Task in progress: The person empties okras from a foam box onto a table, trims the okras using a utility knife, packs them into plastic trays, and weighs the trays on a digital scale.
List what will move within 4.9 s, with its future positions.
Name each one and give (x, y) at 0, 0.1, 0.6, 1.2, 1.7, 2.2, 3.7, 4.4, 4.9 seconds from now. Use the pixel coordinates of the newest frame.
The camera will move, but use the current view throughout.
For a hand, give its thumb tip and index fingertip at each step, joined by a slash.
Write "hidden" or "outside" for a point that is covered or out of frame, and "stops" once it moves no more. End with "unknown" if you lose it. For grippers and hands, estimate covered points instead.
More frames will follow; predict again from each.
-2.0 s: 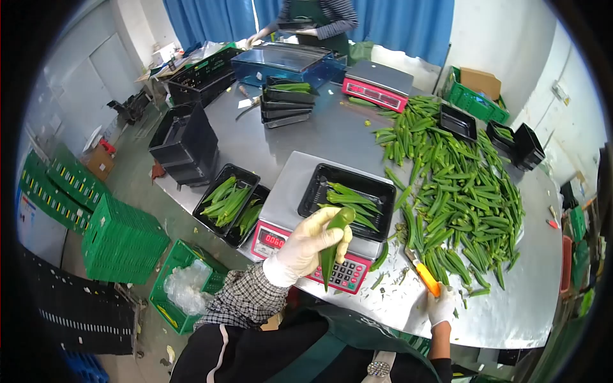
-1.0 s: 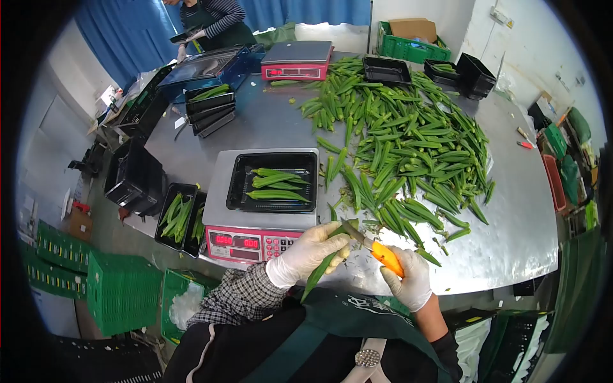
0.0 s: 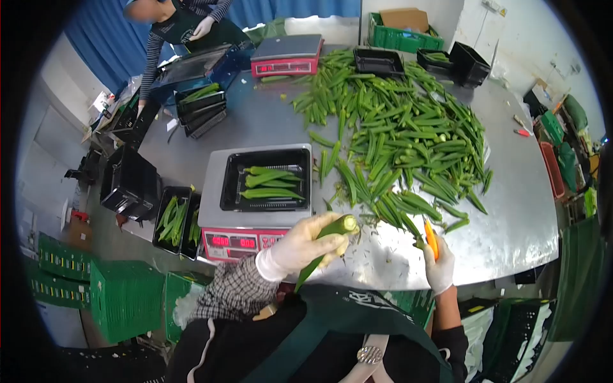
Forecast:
orange utility knife: (431, 239) (420, 239) (379, 254) (394, 247) (394, 250) (357, 250) (378, 243) (372, 244) (373, 239)
large okra pod: (324, 245) (334, 242) (331, 231) (327, 238) (279, 255) (245, 263) (147, 207) (137, 210) (137, 201)
left hand: (345, 243)/(354, 235) (348, 242)/(357, 230) (342, 241)/(350, 220) (339, 247)/(346, 227) (312, 224)/(341, 229) (296, 230)/(321, 245) (168, 207)/(164, 199) (175, 226)/(170, 222) (171, 218)/(166, 216)
right hand: (423, 245)/(425, 235) (415, 250)/(421, 234) (383, 268)/(393, 242) (398, 256)/(406, 235) (386, 265)/(398, 240) (363, 266)/(370, 236) (381, 257)/(388, 243) (378, 239)/(383, 231) (379, 244)/(381, 237)

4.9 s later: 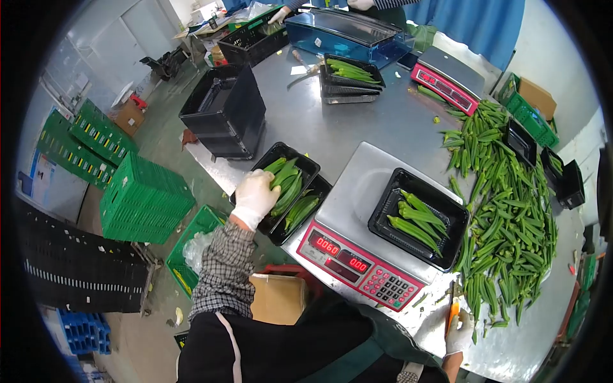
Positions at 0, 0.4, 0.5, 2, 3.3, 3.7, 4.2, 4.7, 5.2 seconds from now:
slender okra pod: hidden hidden hidden hidden hidden (288, 184) (413, 269) hidden hidden
left hand: (278, 189)/(272, 182) (255, 172)/(249, 167) (246, 168)/(241, 165) (244, 176)/(239, 168) (286, 186)/(283, 187) (286, 189)/(285, 182) (385, 273)/(393, 263) (417, 316)/(430, 304) (409, 317)/(419, 309)
right hand: (457, 317)/(461, 312) (456, 317)/(459, 311) (457, 316)/(459, 310) (456, 316)/(459, 310) (456, 318)/(458, 314) (456, 320)/(459, 316) (443, 317)/(449, 299) (460, 355)/(465, 351) (466, 273)/(470, 272)

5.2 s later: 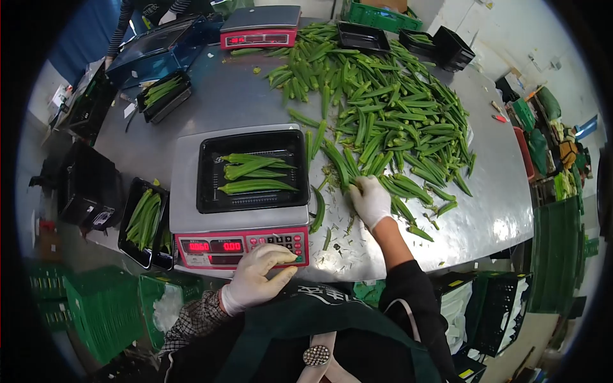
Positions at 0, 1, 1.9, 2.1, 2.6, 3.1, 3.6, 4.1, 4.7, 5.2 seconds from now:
curved okra pod: (369, 178) (186, 234) (153, 223) (153, 223) (153, 223) hidden hidden hidden hidden hidden
left hand: (292, 271)/(293, 258) (163, 260)/(167, 239) (111, 257)/(109, 254) (118, 264)/(121, 263) (113, 251)/(114, 249) (283, 244)/(289, 239) (404, 227)/(406, 223) (403, 206)/(403, 202) (406, 208)/(406, 203) (398, 209)/(395, 206)
right hand: (353, 187)/(358, 184) (276, 227)/(261, 212) (347, 216)/(344, 212) (349, 214)/(347, 210) (286, 239)/(271, 226) outside (408, 201)/(406, 192) (451, 123)/(457, 119) (447, 127)/(446, 125) (434, 103)/(434, 102)

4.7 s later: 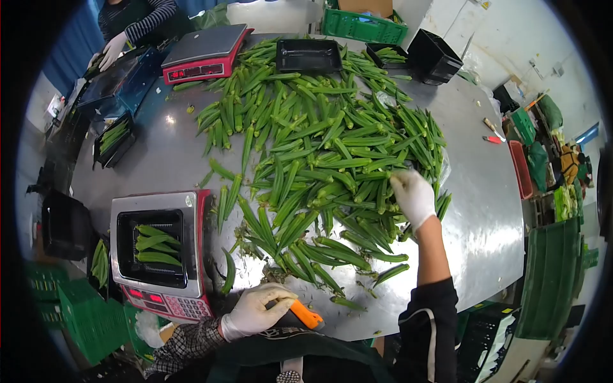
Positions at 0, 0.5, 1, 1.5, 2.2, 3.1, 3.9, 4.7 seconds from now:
thick okra pod: hidden (389, 153) (349, 237) (325, 360) hidden hidden hidden hidden
left hand: (290, 304)/(293, 297) (278, 305)/(280, 297) (277, 328)/(283, 316) (294, 375)/(309, 353) outside/(311, 380) (312, 375)/(322, 371) (351, 346)/(356, 340) (357, 328)/(362, 320)
right hand: (392, 180)/(393, 176) (385, 140)/(387, 137) (384, 232)/(386, 213) (363, 361)/(364, 341) (315, 377)/(320, 375) (327, 368)/(328, 367) (404, 336)/(403, 332) (430, 280)/(433, 274)

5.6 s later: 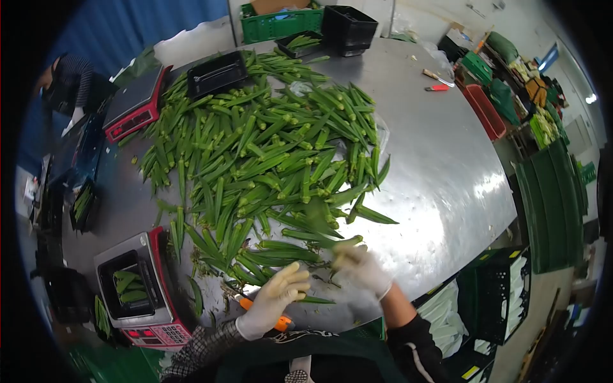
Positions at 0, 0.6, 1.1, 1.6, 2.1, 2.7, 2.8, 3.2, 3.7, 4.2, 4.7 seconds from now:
bunch of okra pods: (321, 220) (259, 279) (288, 296) (248, 282) (252, 285) (252, 296) (249, 296) (266, 294) (247, 300) (255, 299) (210, 309)
left hand: (291, 287)/(299, 273) (264, 281)/(273, 282) (274, 300)/(272, 277) (247, 294)/(254, 281) (247, 291)/(257, 279) (253, 305)/(262, 289) (248, 307)/(258, 290) (262, 305)/(273, 291) (244, 308)/(253, 292) (245, 309)/(262, 305) (189, 328)/(197, 308)
right hand: (340, 262)/(336, 250) (298, 187)/(317, 186) (290, 287)/(286, 282) (304, 167)/(304, 157) (372, 302)/(371, 297) (378, 230)/(381, 217) (378, 224)/(381, 215) (280, 316)/(276, 301) (308, 268)/(305, 266) (291, 301)/(284, 293) (258, 307)/(239, 291)

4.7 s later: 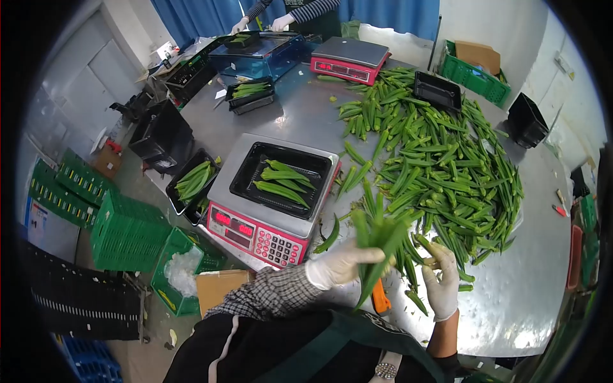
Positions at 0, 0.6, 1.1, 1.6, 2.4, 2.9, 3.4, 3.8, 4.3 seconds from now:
bunch of okra pods: (375, 251) (269, 186) (276, 196) stops
small okra pod: hidden hidden hidden hidden hidden hidden (301, 185) (288, 165) (304, 179)
left hand: (378, 251)/(389, 240) (261, 176)/(269, 174) (240, 160)/(246, 147) (285, 174)/(286, 164) (286, 188)/(283, 183) (286, 199)/(292, 184) (282, 194)/(285, 184) (277, 171)/(276, 164) (292, 180)/(301, 174)
right hand: (425, 271)/(430, 249) (427, 285)/(429, 272) (423, 297)/(424, 287) (404, 323)/(406, 317) (359, 321)/(363, 315) (361, 316)/(365, 311) (355, 320)/(360, 314) stops

